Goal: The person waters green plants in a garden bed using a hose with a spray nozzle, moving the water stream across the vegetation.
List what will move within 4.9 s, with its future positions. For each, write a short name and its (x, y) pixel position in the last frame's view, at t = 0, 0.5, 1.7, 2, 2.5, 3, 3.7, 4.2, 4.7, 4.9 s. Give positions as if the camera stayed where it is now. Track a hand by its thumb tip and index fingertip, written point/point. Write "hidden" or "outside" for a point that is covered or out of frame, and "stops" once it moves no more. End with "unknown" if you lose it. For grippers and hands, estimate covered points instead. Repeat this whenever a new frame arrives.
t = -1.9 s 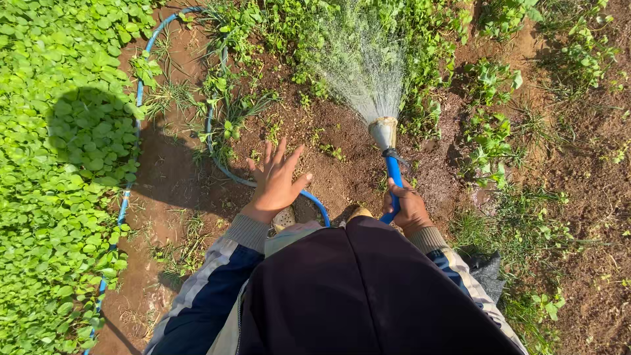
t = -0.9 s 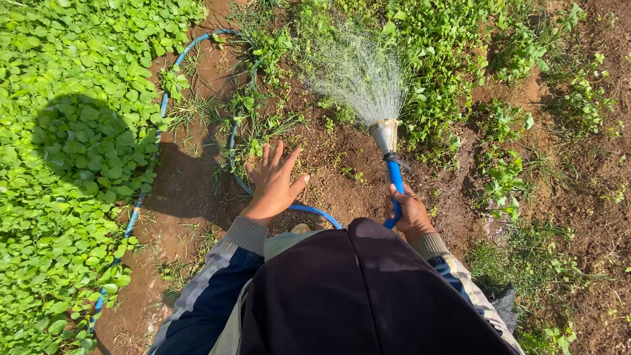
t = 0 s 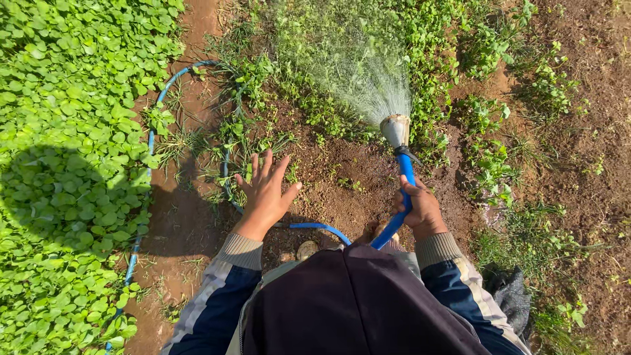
blue garden hose with metal spray nozzle: (404, 161) (444, 145) (517, 124) (522, 124) (527, 133) (529, 138) (528, 136) (529, 134) (498, 136) (500, 132)
left hand: (300, 186)/(287, 158) (346, 164)/(334, 137) (434, 138)/(422, 114) (439, 137)/(427, 113) (448, 137)/(437, 112) (453, 139)/(442, 113) (447, 140)/(436, 115) (444, 142)/(433, 117) (439, 140)/(427, 116) (437, 140)/(425, 116)
right hand: (403, 178)/(401, 179) (440, 167)/(439, 165) (510, 142)/(508, 144) (514, 145)/(511, 144) (518, 149)/(517, 151) (522, 153)/(519, 155) (519, 153)/(517, 154) (518, 151)/(518, 152) (495, 153)/(492, 152) (496, 152)/(494, 151)

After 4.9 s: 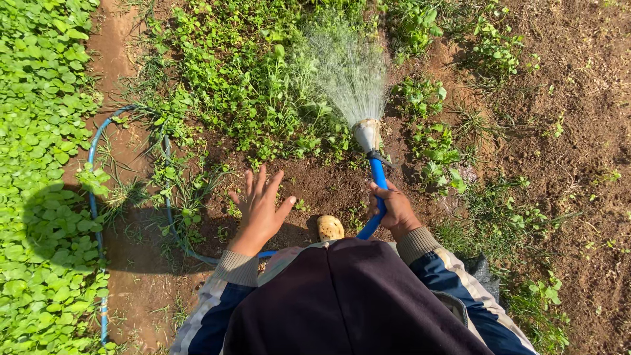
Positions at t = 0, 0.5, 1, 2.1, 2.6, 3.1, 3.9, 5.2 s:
blue garden hose with metal spray nozzle: (376, 164) (374, 157) (360, 159) (292, 190) (255, 198) (242, 189) (226, 209) (248, 200)
left hand: (293, 199)/(279, 173) (291, 196)/(277, 169) (289, 198)/(273, 172) (215, 255)/(195, 230) (178, 281)/(158, 258) (168, 279)/(145, 256) (170, 283)/(149, 262) (174, 278)/(155, 256)
right hand: (375, 187)/(373, 186) (372, 183)/(371, 179) (363, 181)/(362, 182) (301, 214)/(297, 209) (266, 220)/(264, 221) (249, 210)/(250, 210) (237, 223)/(240, 226) (253, 218)/(256, 218)

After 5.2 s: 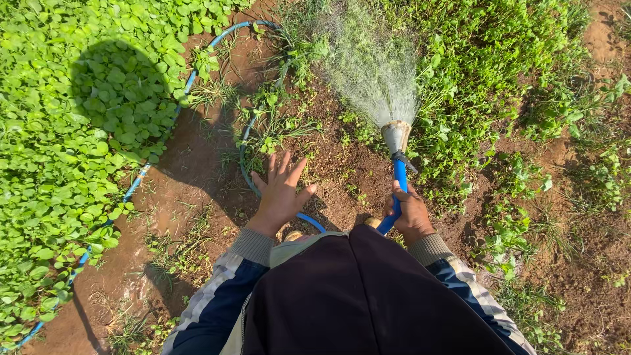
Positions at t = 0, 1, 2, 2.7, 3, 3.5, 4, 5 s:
blue garden hose with metal spray nozzle: (399, 166) (436, 185) (406, 189) (373, 201) (402, 209) (441, 243) (481, 254) (511, 253)
left hand: (316, 188)/(304, 160) (343, 189)/(338, 159) (325, 196)/(316, 167) (263, 209)/(256, 180) (267, 213)/(259, 184) (315, 218)/(312, 186) (360, 230)/(361, 199) (410, 244)/(407, 211)
right hand: (394, 182)/(394, 184) (427, 199)/(425, 202) (403, 203)/(399, 202) (372, 210)/(367, 211) (395, 216)/(395, 217) (436, 248)/(433, 249) (471, 261)/(466, 264) (498, 263)/(495, 265)

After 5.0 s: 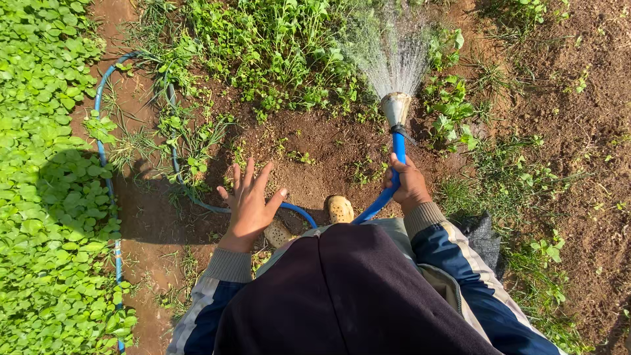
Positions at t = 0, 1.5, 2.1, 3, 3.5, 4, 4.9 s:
blue garden hose with metal spray nozzle: (398, 139) (411, 131) (422, 159) (424, 186) (392, 180) (375, 182) (216, 156)
left hand: (285, 193)/(269, 165) (295, 189)/(279, 161) (301, 194)/(288, 164) (311, 201)/(302, 171) (283, 205)/(273, 177) (248, 208)/(242, 178) (129, 248)/(110, 228)
right hand: (393, 155)/(392, 158) (404, 148)/(402, 151) (417, 165)/(413, 168) (418, 190)/(414, 196) (387, 187)/(384, 189) (364, 192)/(363, 198) (227, 163)/(223, 170)

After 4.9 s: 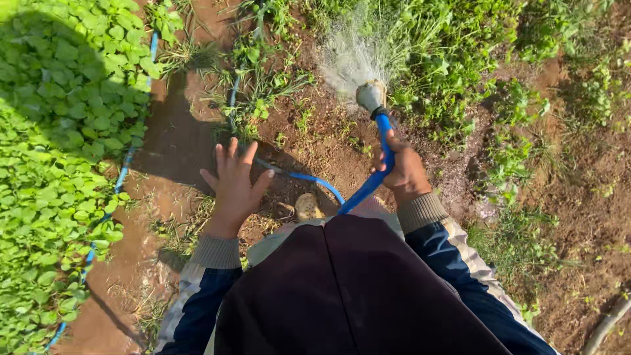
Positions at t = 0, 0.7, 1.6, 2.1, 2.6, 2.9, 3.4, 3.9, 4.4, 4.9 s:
blue garden hose with metal spray nozzle: (383, 120) (305, 55) outside outside outside outside outside outside outside outside
left hand: (273, 174)/(255, 144) (195, 127)/(171, 107) outside outside outside outside outside outside outside outside
right hand: (392, 133)/(380, 137) (303, 71)/(301, 75) outside/(194, 9) (167, 2)/(176, 9) outside outside outside outside outside outside

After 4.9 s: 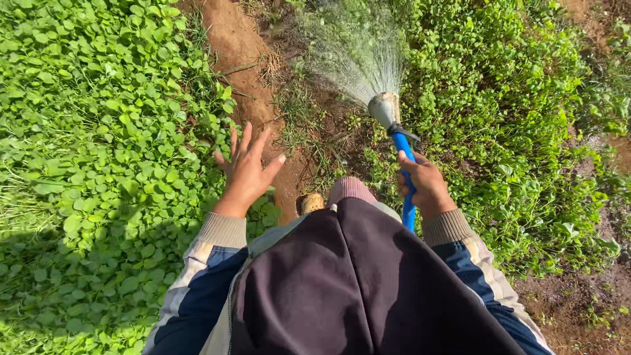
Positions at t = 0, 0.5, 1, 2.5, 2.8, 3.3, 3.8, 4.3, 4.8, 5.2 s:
blue garden hose with metal spray nozzle: (398, 138) (364, 31) outside outside outside outside outside outside outside outside
left hand: (283, 161)/(267, 130) (248, 76)/(231, 48) outside outside outside outside outside outside outside outside
right hand: (400, 153)/(400, 160) (367, 46)/(365, 56) outside outside outside outside/(333, 5) (338, 3)/(337, 15) outside/(340, 0) outside outside

